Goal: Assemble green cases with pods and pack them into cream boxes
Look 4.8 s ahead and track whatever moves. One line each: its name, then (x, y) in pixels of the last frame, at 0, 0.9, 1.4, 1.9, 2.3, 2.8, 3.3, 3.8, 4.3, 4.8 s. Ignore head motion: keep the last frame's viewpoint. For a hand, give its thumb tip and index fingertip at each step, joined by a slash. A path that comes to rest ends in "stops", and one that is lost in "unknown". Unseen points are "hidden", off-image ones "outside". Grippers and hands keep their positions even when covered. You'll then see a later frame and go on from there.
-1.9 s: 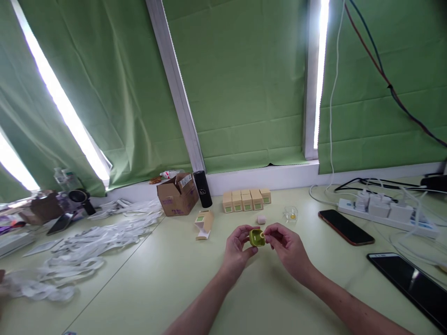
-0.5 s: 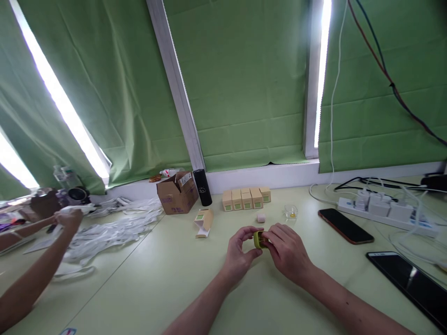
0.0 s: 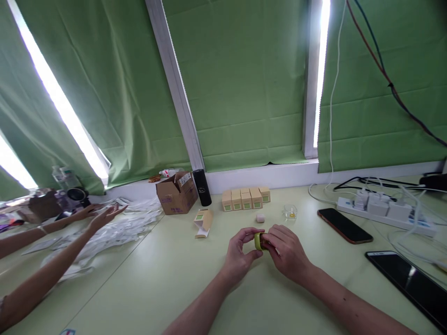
left hand: (263, 255)/(260, 233) (256, 245)/(252, 224) (253, 238)/(253, 240) (253, 237)/(253, 242) (252, 236)/(252, 242) (250, 236)/(250, 242) (245, 233)/(246, 237) (253, 245)/(253, 226) (253, 242)/(255, 228) (251, 241)/(254, 228)
right hand: (266, 239)/(263, 244) (267, 242)/(259, 227) (265, 243)/(260, 231) (265, 243)/(260, 232) (265, 243)/(260, 231) (265, 242)/(260, 231) (267, 240)/(262, 227) (268, 241)/(260, 228) (267, 243)/(257, 235) (268, 243)/(254, 234)

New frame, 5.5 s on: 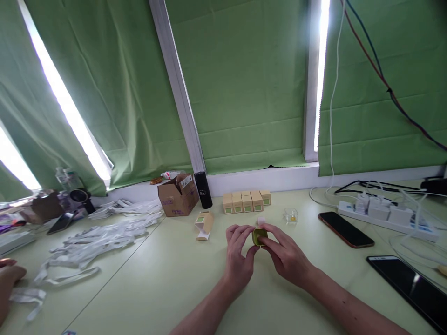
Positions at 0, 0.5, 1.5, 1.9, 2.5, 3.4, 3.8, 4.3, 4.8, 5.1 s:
green case lid with loop: (260, 237) (260, 237) (259, 240) (262, 238) (253, 233) (246, 229) (247, 229) (249, 233) (252, 234) (254, 235)
small white pod: (261, 221) (261, 221) (261, 221) (261, 221) (261, 221) (263, 216) (268, 226) (268, 233) (266, 231) (264, 233)
left hand: (252, 243)/(255, 230) (253, 243)/(254, 228) (248, 235)/(253, 242) (254, 250)/(254, 228) (256, 242)/(250, 226) (248, 234)/(243, 222) (247, 233)/(246, 222) (249, 235)/(248, 224) (253, 236)/(250, 228) (255, 237)/(252, 229)
right hand: (269, 245)/(256, 238) (270, 247)/(261, 233) (266, 246)/(260, 230) (265, 240)/(261, 229) (271, 232)/(266, 225) (262, 217)/(261, 215) (272, 227)/(267, 224) (266, 237)/(267, 222) (266, 232)/(265, 226) (264, 234)/(261, 227)

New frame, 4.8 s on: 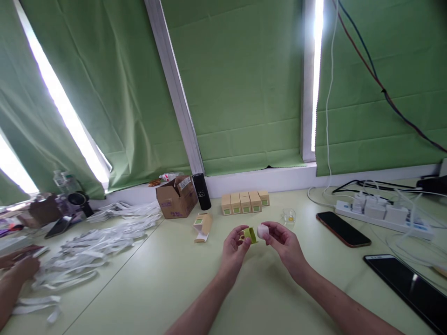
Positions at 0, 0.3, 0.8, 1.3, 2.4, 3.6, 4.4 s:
small white pod: (263, 232) (261, 234) (260, 237) (260, 239) (259, 239) (258, 243) (258, 244)
left hand: (250, 237)/(248, 229) (253, 238)/(250, 230) (255, 241)/(250, 232) (257, 242)/(251, 235) (254, 246)/(254, 227) (255, 238)/(256, 231) (257, 243)/(258, 232)
right hand: (263, 233)/(262, 227) (261, 235)/(258, 228) (260, 237)/(255, 232) (259, 237)/(255, 231) (260, 237)/(259, 238) (261, 248)/(254, 237) (262, 247)/(256, 239)

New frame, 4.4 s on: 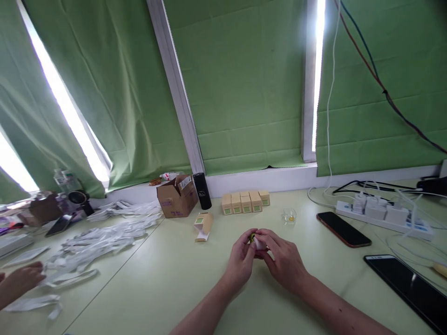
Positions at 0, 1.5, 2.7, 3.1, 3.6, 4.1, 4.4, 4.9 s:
right hand: (262, 246)/(256, 239) (264, 245)/(257, 235) (264, 249)/(252, 236) (264, 249)/(252, 236) (264, 248)/(253, 234) (264, 247)/(254, 231) stops

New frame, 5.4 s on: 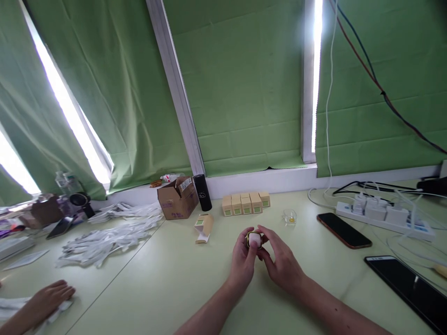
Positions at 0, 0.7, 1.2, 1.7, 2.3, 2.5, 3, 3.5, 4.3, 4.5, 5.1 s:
green case lid with loop: (248, 241) (257, 236) (258, 242) (254, 236) (245, 231) (244, 231) (245, 231) (238, 227) (246, 232) (241, 229) (241, 229)
small white pod: (254, 240) hidden hidden hidden (250, 233) (251, 233) (251, 233) (244, 228) (251, 236) (246, 232) (245, 232)
clear plastic case base: (289, 218) (289, 218) (289, 218) (289, 218) (289, 218) (289, 218) (290, 218) (261, 241) (260, 244) (260, 239) (265, 237)
left hand: (255, 240)/(256, 230) (249, 246)/(253, 230) (254, 246)/(257, 232) (256, 244)/(252, 230) (245, 232)/(250, 239) (245, 232)/(250, 239) (245, 232)/(250, 239) (240, 229)/(244, 233) (248, 236)/(245, 227) (242, 233)/(241, 226) (242, 232)/(242, 227)
right hand: (264, 248)/(258, 229) (265, 234)/(261, 232) (264, 233)/(261, 244) (269, 233)/(263, 243) (293, 222)/(291, 218) (299, 222)/(296, 212) (291, 221)/(291, 209) (261, 245)/(263, 232) (264, 253)/(262, 236) (264, 245)/(263, 234) (264, 245)/(266, 232)

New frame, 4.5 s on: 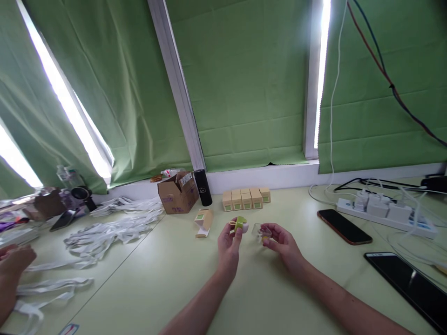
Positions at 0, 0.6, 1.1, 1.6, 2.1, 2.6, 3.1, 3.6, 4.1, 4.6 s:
green case lid with loop: (240, 223) (240, 224) (253, 232) (254, 235) (255, 236) (256, 237) (259, 232) (262, 225) (259, 230) (257, 235)
small white pod: (245, 227) (245, 226) hidden hidden hidden hidden hidden (263, 231) hidden hidden
clear plastic case base: (260, 234) (265, 232) (262, 240) (262, 240) (262, 242) (262, 244) (262, 239) (264, 233) (261, 237) (258, 244)
left hand: (242, 227)/(241, 221) (241, 227)/(241, 221) (255, 238)/(252, 227) (256, 241)/(253, 228) (256, 244)/(254, 230) (257, 245)/(254, 228) (252, 240)/(250, 227) (254, 239)/(250, 225) (257, 239)/(251, 225) (255, 246)/(256, 230)
right hand: (263, 240)/(263, 229) (263, 240)/(265, 227) (259, 249)/(259, 235) (258, 247)/(259, 234) (258, 248)/(259, 234) (257, 247)/(258, 234) (259, 241)/(261, 229) (271, 227)/(267, 223) (261, 236)/(263, 224) (264, 247)/(262, 227)

